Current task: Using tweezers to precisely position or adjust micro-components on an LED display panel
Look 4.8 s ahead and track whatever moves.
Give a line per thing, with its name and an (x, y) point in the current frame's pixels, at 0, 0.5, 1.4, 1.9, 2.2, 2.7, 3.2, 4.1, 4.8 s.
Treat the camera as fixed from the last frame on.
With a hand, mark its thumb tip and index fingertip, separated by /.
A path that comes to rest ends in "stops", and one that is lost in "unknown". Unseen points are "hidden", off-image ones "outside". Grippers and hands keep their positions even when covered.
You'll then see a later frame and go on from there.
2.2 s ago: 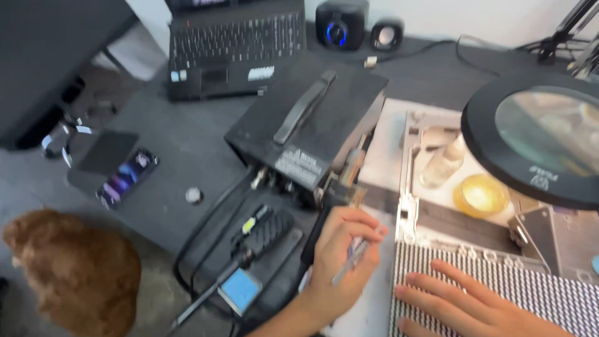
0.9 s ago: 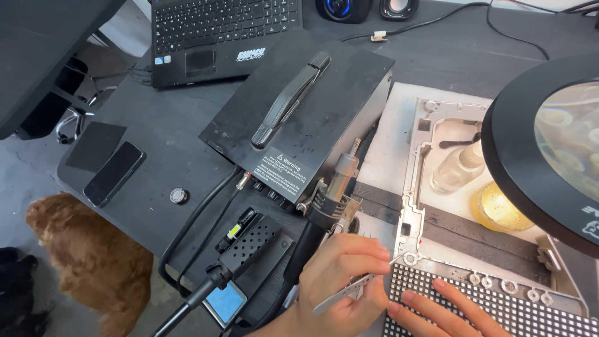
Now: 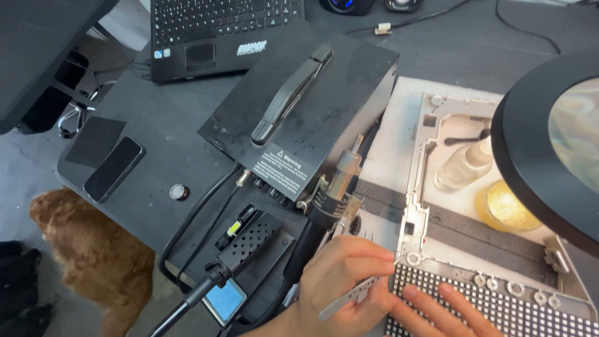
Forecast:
silver metal tweezers: (358, 292) (363, 287) (362, 271) (362, 268) (360, 266) (359, 262) stops
left hand: (381, 276)/(389, 269) (386, 268)/(387, 264) (382, 256)/(379, 258) (380, 256)/(379, 254) (378, 256)/(377, 253) (378, 254)/(376, 250) stops
right hand: outside/(389, 305) (400, 335)/(384, 301) outside/(385, 308) outside/(383, 310) outside/(384, 309) stops

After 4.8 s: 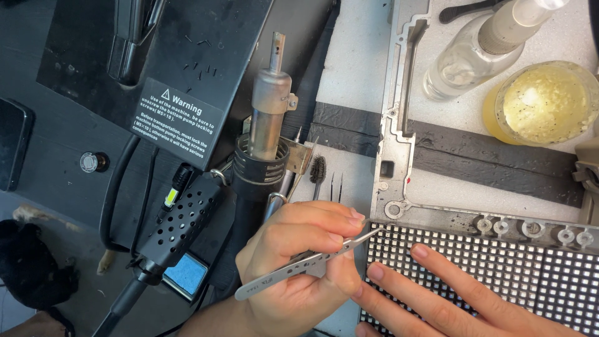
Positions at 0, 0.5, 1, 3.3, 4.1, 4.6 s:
silver metal tweezers: (308, 263) (307, 264) (308, 265) outside (318, 331) (321, 329)
left hand: (344, 241)/(332, 243) (344, 243)/(333, 245) (344, 245)/(333, 247) outside/(380, 313) (371, 304)/(376, 322) (369, 317)/(371, 312)
right hand: outside/(357, 298) outside/(356, 304) outside/(354, 309) (401, 322)/(365, 290) outside/(357, 307) outside/(359, 310)

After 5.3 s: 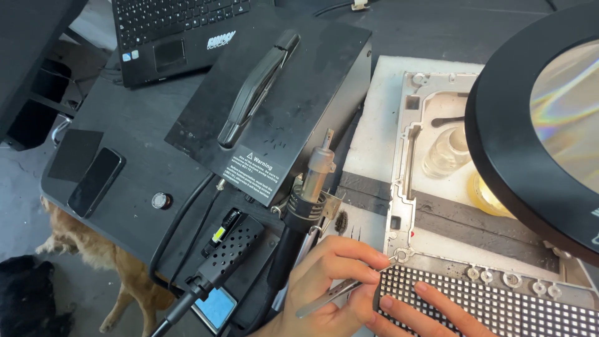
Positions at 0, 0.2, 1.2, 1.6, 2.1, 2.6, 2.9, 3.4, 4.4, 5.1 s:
silver metal tweezers: (343, 290) (343, 293) (349, 300) (349, 306) (352, 308) (346, 285) (345, 278) (340, 274) (340, 270) (337, 270)
left hand: (370, 280)/(371, 277) (367, 283)/(373, 281) (367, 284)/(376, 293) (369, 283)/(377, 297) (375, 286)/(381, 296) (368, 272)/(370, 274) (367, 267)/(365, 268) (363, 263)/(357, 263) stops
right hand: outside/(363, 310) outside/(360, 316) outside/(376, 305) outside/(377, 303) outside/(377, 306) outside/(369, 316) stops

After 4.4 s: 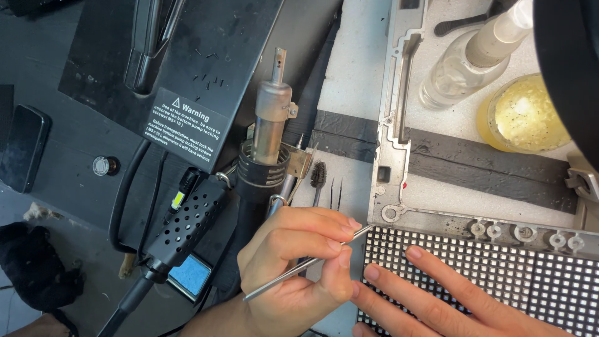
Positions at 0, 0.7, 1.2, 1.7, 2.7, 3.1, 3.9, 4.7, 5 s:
silver metal tweezers: (308, 264) (303, 265) (306, 262) (305, 263) (304, 260) (305, 258) (306, 260) (317, 289) (320, 293)
left hand: (344, 247)/(334, 250) (340, 245)/(330, 250) (342, 246)/(333, 248) (340, 246)/(331, 249) (340, 243)/(330, 249) (341, 245)/(332, 247) (341, 244)/(332, 248) (354, 263)/(344, 267) (363, 279)/(351, 268)

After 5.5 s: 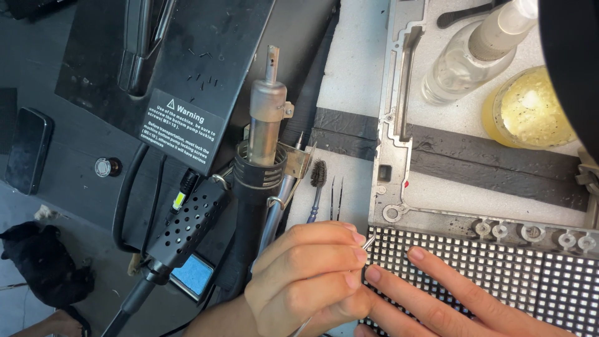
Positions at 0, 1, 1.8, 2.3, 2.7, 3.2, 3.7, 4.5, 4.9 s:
silver metal tweezers: (325, 300) outside outside (318, 318) (330, 310) (338, 308) (337, 304) (326, 328) (323, 336)
left hand: (371, 289)/(352, 279) outside/(367, 329) outside/(364, 317) (349, 293)/(318, 294) (360, 294)/(339, 289) (366, 289)/(350, 291) (368, 294)/(349, 289) (365, 327)/(345, 308) (357, 320)/(349, 317)

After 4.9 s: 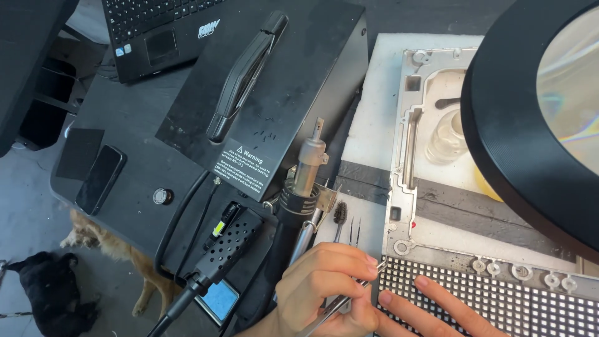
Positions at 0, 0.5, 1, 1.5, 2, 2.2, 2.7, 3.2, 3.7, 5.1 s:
silver metal tweezers: (342, 301) (340, 292) (341, 287) (340, 286) (339, 284) (338, 284) (336, 274) (334, 269) (334, 237) (349, 214)
left hand: (365, 288)/(360, 290) (363, 270)/(359, 282) (361, 267)/(358, 277) (362, 266)/(358, 278) (361, 264)/(357, 276) (361, 266)/(354, 276) (360, 265)/(350, 265) (361, 260)/(346, 259) (359, 244)/(357, 231) (368, 232)/(371, 218)

